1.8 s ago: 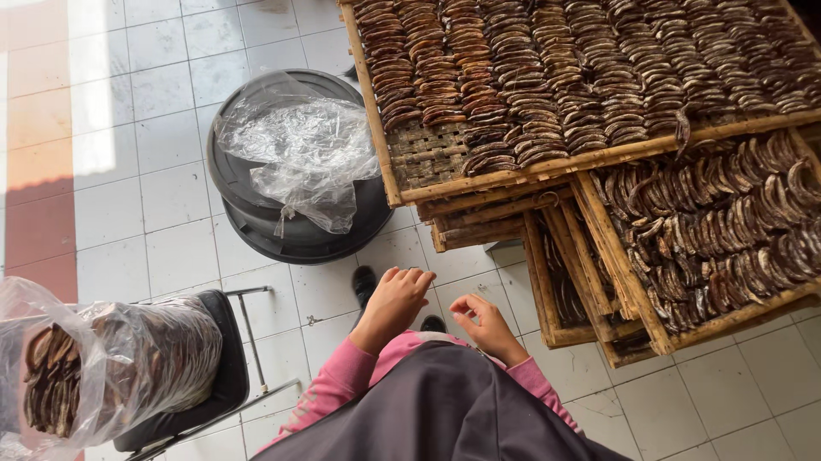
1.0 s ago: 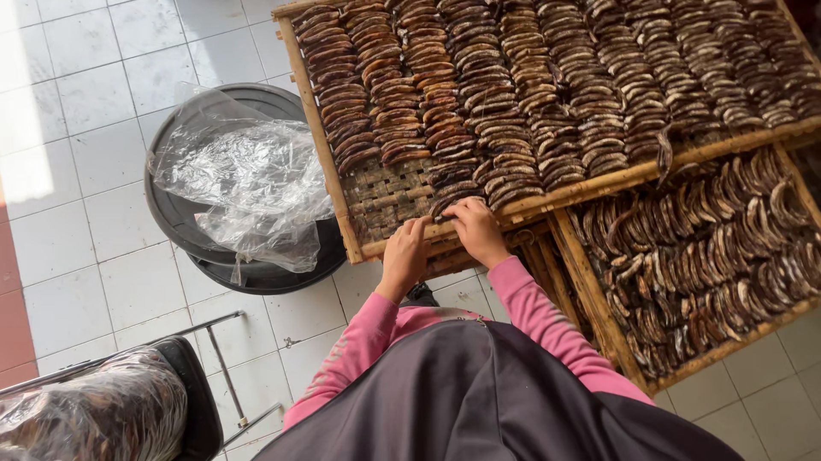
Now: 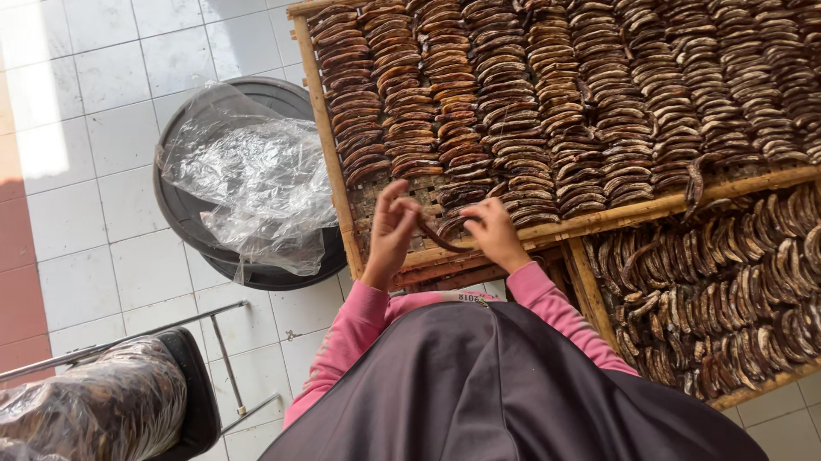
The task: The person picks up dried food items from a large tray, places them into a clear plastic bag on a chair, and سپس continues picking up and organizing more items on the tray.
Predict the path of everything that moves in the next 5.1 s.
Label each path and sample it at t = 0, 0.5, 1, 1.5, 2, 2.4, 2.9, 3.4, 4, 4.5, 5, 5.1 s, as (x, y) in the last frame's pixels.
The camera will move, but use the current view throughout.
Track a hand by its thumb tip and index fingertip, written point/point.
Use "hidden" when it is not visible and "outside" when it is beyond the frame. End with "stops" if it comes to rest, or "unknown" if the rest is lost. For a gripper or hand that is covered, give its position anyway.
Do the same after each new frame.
bunch of dried banana slices: hidden hidden hidden (432, 195) (427, 194) (425, 191) (419, 186) (411, 180) (447, 164) (443, 168) (384, 168) (402, 163)
small bunch of dried banana slices: (449, 239) (511, 208) (537, 239) (501, 195) (474, 173) (493, 176) (520, 180) (489, 181) (543, 177) (535, 199) (492, 164) (484, 158)
left hand: (411, 211)/(404, 183) (419, 218)/(415, 202) (477, 207)/(489, 191) (426, 171)/(429, 155) (420, 173)/(424, 166) (420, 169)/(415, 157) (435, 202)/(443, 178) (392, 159)/(400, 145) (463, 174)/(451, 145) (451, 157)/(449, 141) (409, 162)/(383, 142) (426, 167)/(400, 138)
right hand: (466, 223)/(464, 213) (517, 185)/(510, 183) (551, 208)/(541, 205) (485, 200)/(486, 189) (467, 173)/(470, 172) (455, 195)/(452, 187) (537, 153)/(530, 156) (471, 183)/(472, 177) (564, 150)/(555, 149) (544, 168)/(537, 166) (454, 165)/(452, 161) (469, 157)/(470, 152)

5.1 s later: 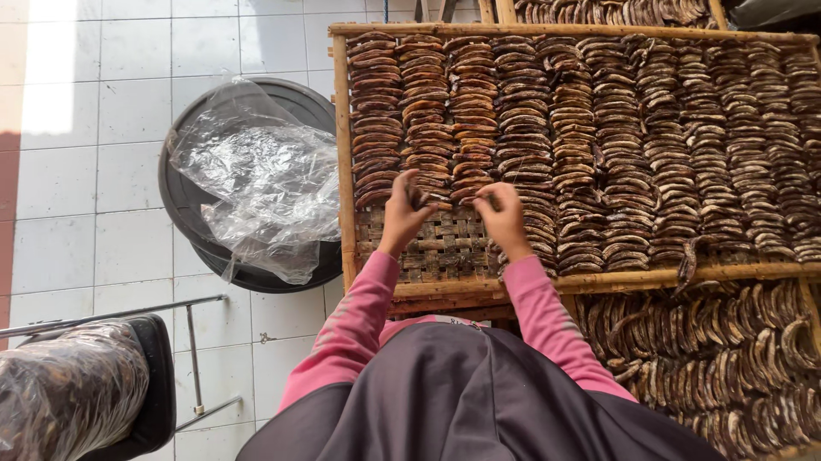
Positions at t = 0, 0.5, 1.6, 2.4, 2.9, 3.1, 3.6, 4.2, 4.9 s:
bunch of dried banana slices: (414, 197) (447, 193) (442, 193) (435, 186) (431, 181) (403, 187) (397, 201) (389, 217) (314, 387)
small bunch of dried banana slices: (494, 205) (538, 233) (530, 222) (514, 199) (499, 186) (503, 188) (512, 194) (488, 243) hidden
left hand: (437, 204)/(416, 173) (445, 199)/(451, 177) (443, 198)/(441, 171) (433, 190)/(437, 158) (440, 185)/(437, 155) (394, 170)/(388, 154) (440, 178)/(445, 151) (374, 196)/(378, 179) (282, 375)/(302, 372)
right hand: (479, 202)/(481, 197) (531, 213)/(534, 211) (530, 195)/(527, 196) (521, 178)/(517, 173) (484, 186)/(489, 181) (467, 188)/(469, 178) (507, 179)/(509, 175) (501, 212)/(488, 209) (295, 380)/(296, 342)

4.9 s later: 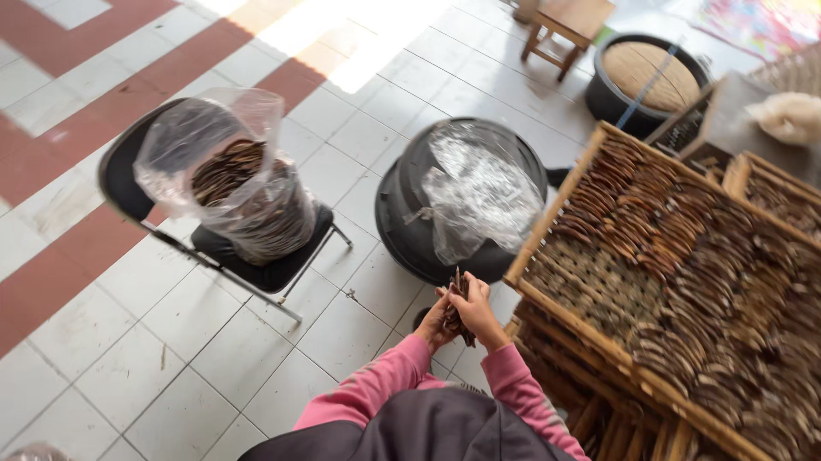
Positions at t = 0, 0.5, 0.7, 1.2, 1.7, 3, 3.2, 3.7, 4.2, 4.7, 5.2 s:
bunch of dried banana slices: (458, 307) (336, 250) (290, 218) (193, 191) (157, 188) (187, 167) (192, 172) (206, 183) (214, 184) (201, 174) (206, 183)
left hand: (450, 281)/(463, 289) (331, 241)/(344, 233) (286, 214)/(299, 204) (165, 190)/(167, 174) (128, 194)/(117, 187) (184, 159)/(167, 164) (190, 160)/(180, 166) (201, 168)/(191, 188) (204, 167)/(194, 185) (193, 165)/(192, 173) (200, 172)/(195, 175)
right hand: (451, 293)/(467, 271) (329, 234)/(328, 223) (280, 200)/(276, 191) (236, 119)/(228, 115) (218, 194)/(217, 189) (213, 165)/(206, 168) (217, 186)/(210, 182) (197, 155)/(195, 161) (215, 185)/(213, 182) (209, 160)/(200, 163) (202, 164)/(199, 162)

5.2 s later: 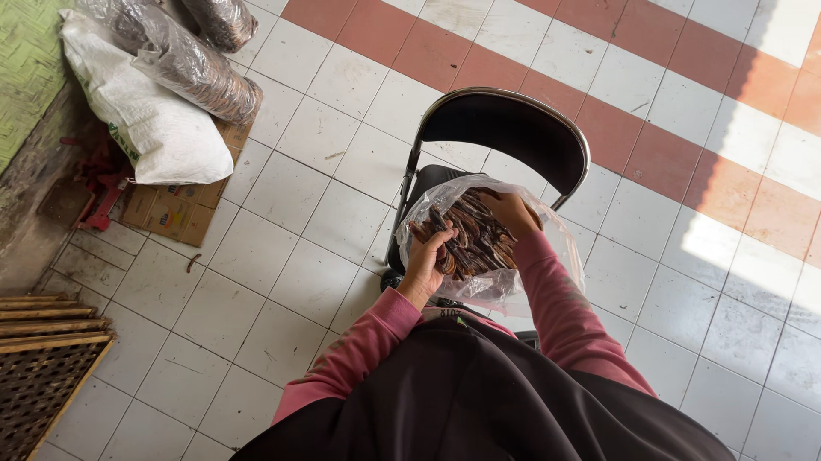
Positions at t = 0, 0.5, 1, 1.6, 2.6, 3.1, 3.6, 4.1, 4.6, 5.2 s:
left hand: (449, 231)/(447, 222) (451, 231)/(447, 222) (449, 214)/(445, 214) (456, 217)/(452, 215) (459, 222)/(459, 228) stops
right hand: (481, 194)/(485, 186) (480, 199)/(479, 191) (470, 217)/(460, 208) (472, 218)/(464, 213) (481, 195)/(478, 184) (479, 206)/(479, 196) (473, 232)/(463, 219) (497, 194)/(497, 193) (481, 204)/(481, 198) (499, 200)/(496, 202)

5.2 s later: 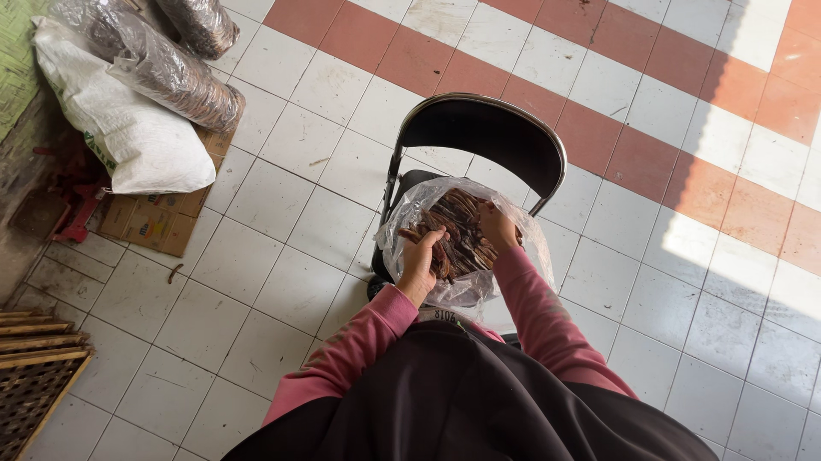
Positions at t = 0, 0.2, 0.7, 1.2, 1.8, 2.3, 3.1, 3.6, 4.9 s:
left hand: (440, 231)/(442, 229) (447, 234)/(445, 229) (436, 229)/(434, 226) (441, 232)/(437, 228) (439, 233)/(436, 229) (436, 231)/(433, 227) (437, 240)/(428, 234) (442, 242)/(436, 236) (442, 255)/(430, 240)
right hand: (480, 204)/(477, 206) (483, 195)/(484, 196) (452, 238)/(449, 224) (471, 202)/(470, 204) (487, 196)/(494, 191) (453, 243)/(449, 224) (454, 293)/(454, 282) (457, 301)/(456, 296) (465, 292)/(469, 282)

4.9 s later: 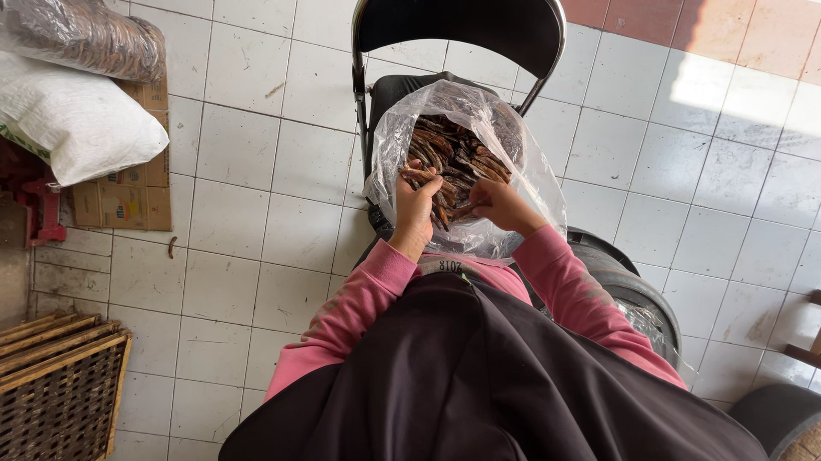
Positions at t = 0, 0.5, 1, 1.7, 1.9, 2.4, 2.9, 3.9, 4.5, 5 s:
bunch of dried banana slices: (428, 187) (435, 191) (437, 192) (440, 186) (439, 184) (443, 180) (441, 174) (436, 170) stops
left hand: (439, 179)/(421, 164) (448, 183)/(431, 167) (451, 190)/(438, 169) (451, 180)/(440, 164) (451, 179)/(440, 162) (452, 173)/(441, 159) (452, 173)/(442, 157) (441, 160)/(437, 145) (434, 152)/(427, 142) (446, 160)/(438, 148)
right hand: (472, 211)/(474, 200) (475, 218)/(475, 208) (475, 187)/(470, 178) (469, 188)/(464, 173) (464, 189)/(462, 172) (469, 206)/(475, 193) (464, 188)/(462, 168) (467, 167)/(462, 154) (473, 171)/(471, 158) (475, 159)/(465, 153)

